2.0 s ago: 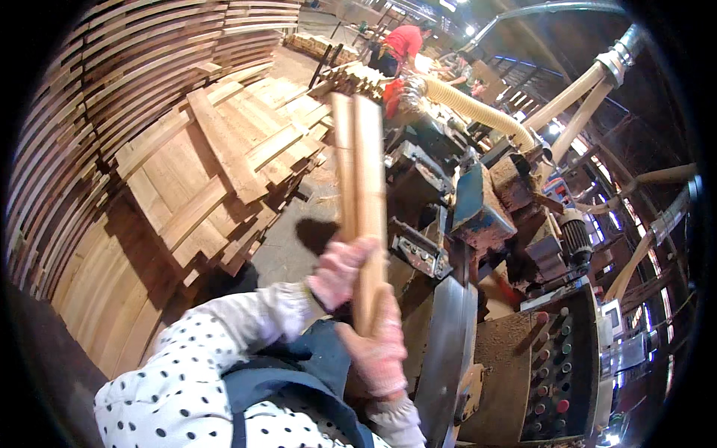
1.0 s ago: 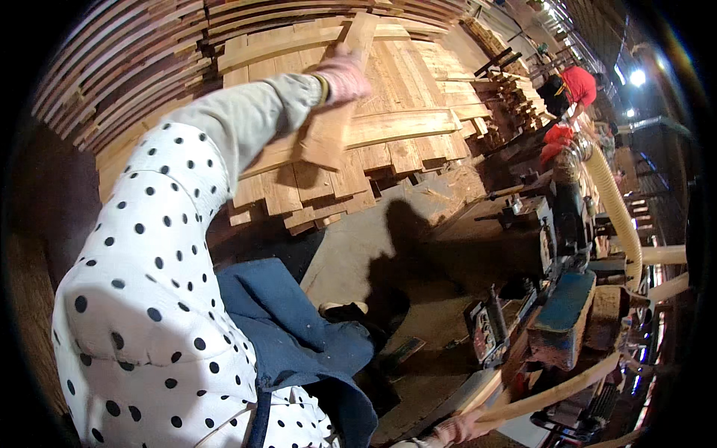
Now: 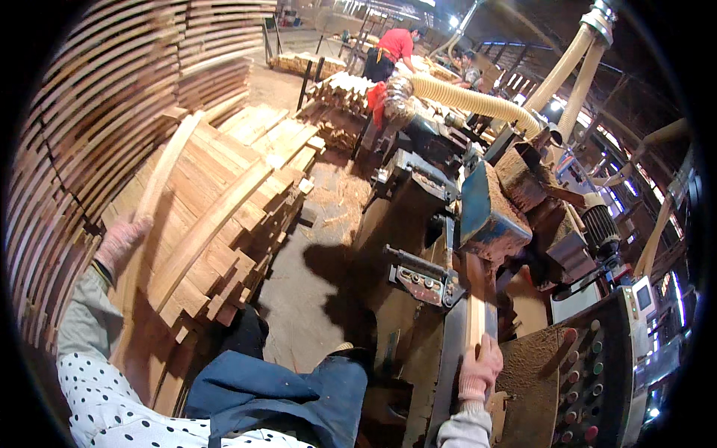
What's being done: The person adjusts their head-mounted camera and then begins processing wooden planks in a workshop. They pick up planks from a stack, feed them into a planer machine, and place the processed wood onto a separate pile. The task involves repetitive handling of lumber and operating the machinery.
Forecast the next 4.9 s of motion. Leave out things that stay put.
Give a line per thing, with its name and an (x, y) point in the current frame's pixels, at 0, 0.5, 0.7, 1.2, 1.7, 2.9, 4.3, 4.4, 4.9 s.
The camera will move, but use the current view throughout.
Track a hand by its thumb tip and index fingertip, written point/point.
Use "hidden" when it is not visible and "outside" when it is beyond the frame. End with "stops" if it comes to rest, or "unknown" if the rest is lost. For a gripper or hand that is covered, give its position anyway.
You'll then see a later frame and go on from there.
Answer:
wooden plank: (151, 202) (426, 305) (472, 374) (534, 317) (498, 304) (478, 290) hidden hidden hidden
wooden plank: (208, 226) (208, 226) (208, 226) (213, 214) (162, 215) (193, 256) (500, 305) (477, 350) (475, 322)
wooden plank: hidden hidden hidden hidden hidden hidden (160, 250) (149, 250) (147, 243)
left hand: (147, 215)/(152, 209) (396, 300)/(383, 269) (437, 361)/(440, 305) (208, 247)/(184, 211) (155, 231)/(145, 224) (197, 270)/(206, 269) (139, 231)/(136, 235) (139, 234)/(143, 235) (129, 230)/(136, 227)
right hand: (471, 348)/(486, 337) (376, 395)/(421, 347) outside/(468, 428) (468, 394)/(503, 386) (456, 383)/(483, 368) (353, 351)/(370, 320) (461, 365)/(493, 353) (449, 428)/(474, 418) (463, 383)/(474, 365)

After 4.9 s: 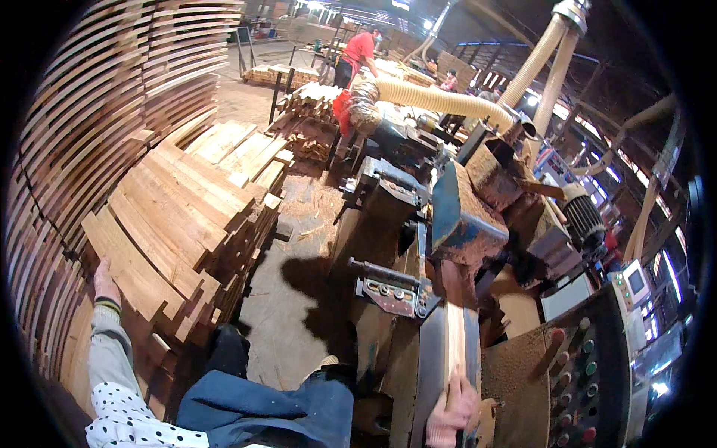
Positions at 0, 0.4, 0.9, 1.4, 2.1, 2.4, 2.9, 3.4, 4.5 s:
wooden plank: (455, 330) (453, 286) hidden hidden hidden hidden hidden hidden hidden
wooden plank: (123, 267) (141, 263) (290, 291) (452, 404) (467, 318) (446, 394) (448, 312) (440, 286) hidden
wooden plank: hidden hidden (147, 242) (147, 242) (144, 238) (153, 227) (177, 246) (399, 301) (473, 282)
wooden plank: hidden hidden hidden hidden hidden hidden (193, 185) (193, 185) (165, 239)
left hand: (106, 254)/(113, 251) (129, 248)/(134, 244) (333, 307)/(320, 299) (261, 260)/(256, 242) (129, 229)/(134, 228) (139, 218)/(144, 217) (171, 238)/(175, 235) (385, 343)/(382, 322) (194, 203)/(180, 202)
right hand: (448, 394)/(457, 375) (430, 320)/(438, 304) (342, 398)/(368, 358) outside (438, 402)/(469, 385) outside (441, 347)/(447, 337) (384, 415)/(427, 384) (440, 363)/(474, 345)

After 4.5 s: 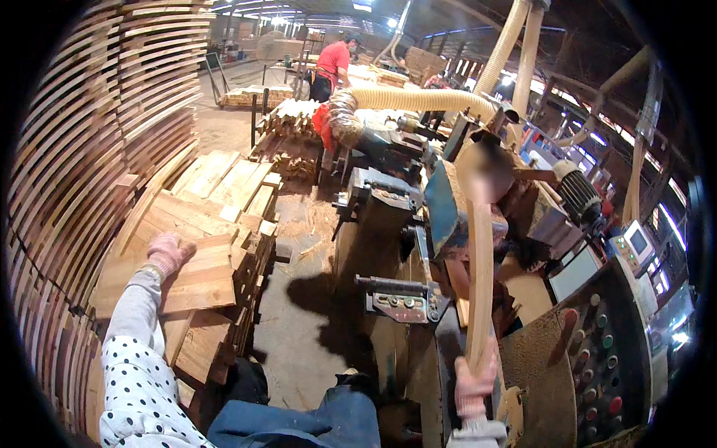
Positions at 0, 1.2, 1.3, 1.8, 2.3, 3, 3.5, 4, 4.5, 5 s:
wooden plank: (481, 280) (456, 310) (456, 310) hidden hidden hidden hidden hidden hidden hidden
wooden plank: (168, 286) (162, 279) (210, 302) (464, 355) (529, 310) (468, 392) (465, 313) (443, 298) hidden hidden
wooden plank: hidden hidden hidden (162, 326) (170, 312) (206, 279) (205, 298) (417, 308) (502, 396) (497, 270)
wooden plank: (178, 340) (178, 340) (178, 340) (178, 340) (178, 340) (208, 345) (199, 334) (411, 300) (481, 381) (472, 322)
wooden plank: (148, 202) (148, 202) (148, 202) (148, 202) (148, 202) (148, 202) (148, 202) (148, 202) (130, 239) (112, 253)
left hand: (190, 244)/(176, 244) (180, 267)/(171, 255) (228, 257)/(231, 251) (477, 376)/(453, 363) (171, 333)/(152, 305) (201, 314)/(185, 281) (209, 309)/(192, 277) (403, 332)/(379, 281) (133, 260)/(113, 243) (117, 265)/(116, 264)
right hand: (460, 363)/(491, 340) (372, 360)/(375, 338) (321, 385)/(330, 344) outside/(486, 426) (473, 396)/(504, 380) outside (466, 348)/(475, 333) (391, 412)/(423, 370) outside (479, 341)/(505, 319)

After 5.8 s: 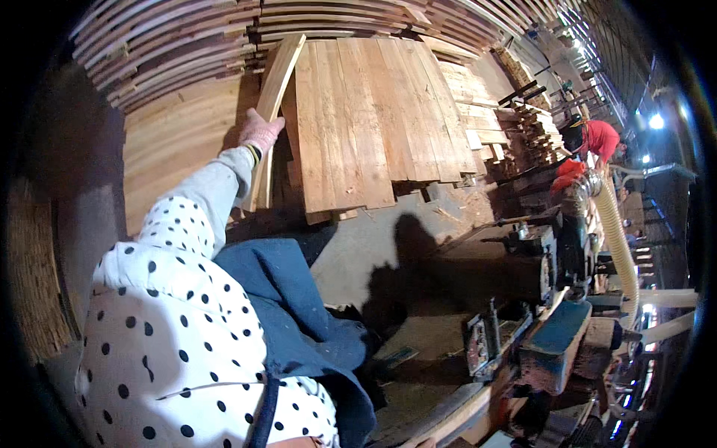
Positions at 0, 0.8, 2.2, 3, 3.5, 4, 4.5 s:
wooden plank: (269, 112) (493, 333) (426, 438) (505, 399) hidden hidden hidden
wooden plank: (264, 151) (487, 319) hidden hidden hidden hidden hidden
wooden plank: (316, 129) (316, 129) (324, 113) (463, 333) (417, 447) (545, 398) (431, 429)
left hand: (280, 119)/(256, 114) (443, 390)/(465, 332) (317, 81)/(314, 81) (457, 329)/(449, 319) (440, 307)/(437, 306) (342, 87)/(335, 84) (351, 86)/(353, 86)
right hand: (419, 440)/(436, 440) (381, 410)/(433, 397) outside (393, 403)/(445, 395) outside (467, 416)/(486, 427) outside

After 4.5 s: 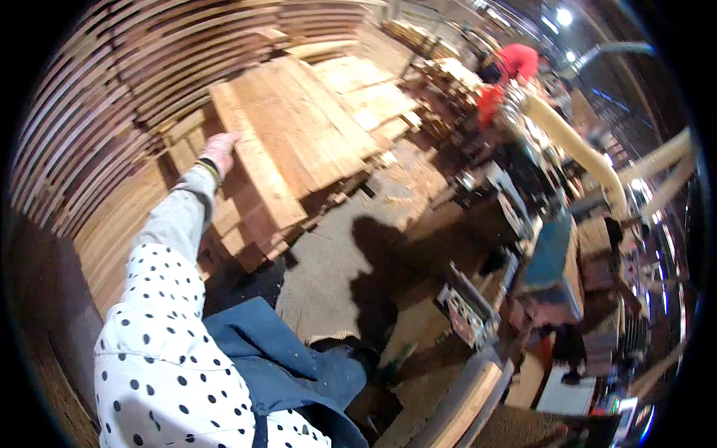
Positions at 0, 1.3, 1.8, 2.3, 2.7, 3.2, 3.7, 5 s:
wooden plank: (255, 155) (464, 424) (563, 340) (449, 431) (491, 378) (496, 359) hidden hidden
wooden plank: (294, 132) (294, 132) (286, 126) (297, 120) (329, 158) (474, 296) (472, 429) (498, 364)
wooden plank: hidden (330, 108) (330, 108) (330, 108) (330, 108) (330, 108) (316, 108) (249, 137)
left hand: (237, 130)/(240, 128) (327, 137)/(325, 135) (267, 107)/(264, 108) (284, 102)/(285, 102) (310, 129)/(315, 128) (458, 331)/(454, 314) (323, 119)/(348, 103) (261, 136)/(263, 135)
right hand: outside outside (495, 389)/(523, 390) outside (465, 407)/(482, 399) (412, 406)/(464, 389) outside (470, 396)/(486, 391)

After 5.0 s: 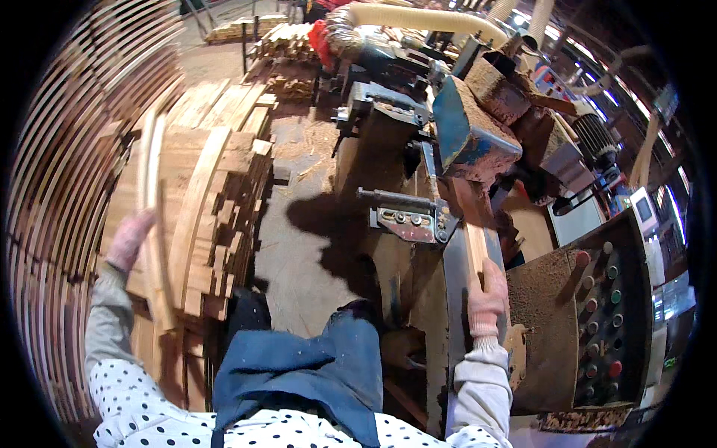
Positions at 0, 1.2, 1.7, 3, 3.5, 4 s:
wooden plank: (152, 218) (531, 197) (488, 270) hidden hidden hidden
wooden plank: (193, 213) (201, 197) (158, 257) (455, 270) (544, 240) (490, 242)
wooden plank: hidden hidden hidden (144, 284) (149, 275) (148, 257)
left hand: (151, 214)/(154, 211) (203, 228)/(171, 215) (154, 252)/(167, 250) (395, 282)/(386, 259) (145, 265)/(135, 276) (137, 255)/(137, 256)
right hand: (475, 284)/(485, 269) (495, 297)/(520, 286) (476, 378)/(496, 359) (450, 379)/(476, 348) (500, 315)/(524, 304) (474, 330)/(494, 310)

